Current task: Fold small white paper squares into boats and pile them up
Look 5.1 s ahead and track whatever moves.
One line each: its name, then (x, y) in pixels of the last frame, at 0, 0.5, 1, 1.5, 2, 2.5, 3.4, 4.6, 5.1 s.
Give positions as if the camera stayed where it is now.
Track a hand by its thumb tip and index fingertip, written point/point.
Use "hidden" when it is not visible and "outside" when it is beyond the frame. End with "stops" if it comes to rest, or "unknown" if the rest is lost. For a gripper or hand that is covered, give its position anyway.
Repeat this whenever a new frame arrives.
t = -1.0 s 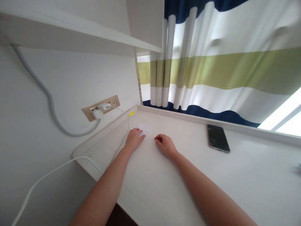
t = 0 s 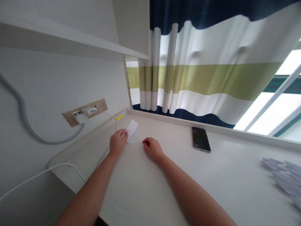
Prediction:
small white paper square: (131, 129) (146, 136) (197, 151) (226, 179) (222, 173) (225, 177) (224, 176) (221, 171) (221, 169)
left hand: (127, 133)/(127, 132) (143, 138)/(141, 141) (192, 148)/(191, 145) (222, 174)/(219, 164) (225, 175)/(218, 167) (228, 178)/(222, 172) (225, 175)/(220, 171) (219, 168)/(214, 168) (219, 168)/(214, 167)
right hand: (146, 145)/(142, 144) (150, 135)/(150, 136) (205, 154)/(202, 148) (238, 175)/(230, 172) (228, 182)/(232, 180) (229, 178)/(226, 174) (230, 178)/(227, 176) (233, 179)/(231, 180) (230, 183)/(230, 181)

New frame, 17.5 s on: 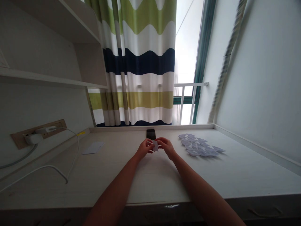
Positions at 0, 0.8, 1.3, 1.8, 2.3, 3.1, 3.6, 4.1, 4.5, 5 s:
small white paper square: (155, 146) (153, 146) (152, 147) (152, 147) (153, 148) (153, 149) (150, 148) (149, 148) (149, 147) (151, 145)
left hand: (155, 144)/(153, 143) (156, 144)/(156, 145) (154, 144)/(153, 143) (153, 143)/(152, 143) (153, 143)/(151, 146) (153, 144)/(151, 146) (151, 143)/(151, 144) (151, 142)/(150, 143) (150, 141)/(150, 142) (154, 145)/(151, 140)
right hand: (157, 140)/(155, 141) (156, 142)/(155, 142) (156, 143)/(154, 142) (156, 143)/(155, 142) (154, 144)/(156, 144) (155, 144)/(157, 145) (155, 145)/(153, 146) (154, 146)/(151, 147) (153, 148)/(150, 147) (155, 144)/(153, 143)

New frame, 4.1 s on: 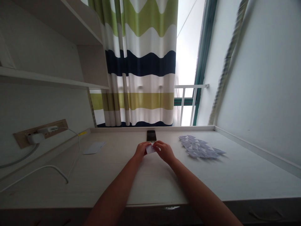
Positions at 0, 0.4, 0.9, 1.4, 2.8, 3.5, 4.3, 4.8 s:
small white paper square: (150, 149) (150, 148) (151, 146) (154, 148) (153, 146) (152, 144) (157, 148) (157, 149)
left hand: (151, 143)/(151, 144) (150, 142)/(151, 143) (155, 146)/(152, 141) (156, 149)/(155, 143) (155, 147)/(153, 141) (154, 145)/(151, 140) (157, 146)/(156, 144) (156, 145)/(158, 143)
right hand: (154, 147)/(152, 148) (154, 149)/(151, 148) (155, 145)/(153, 144) (157, 144)/(157, 145) stops

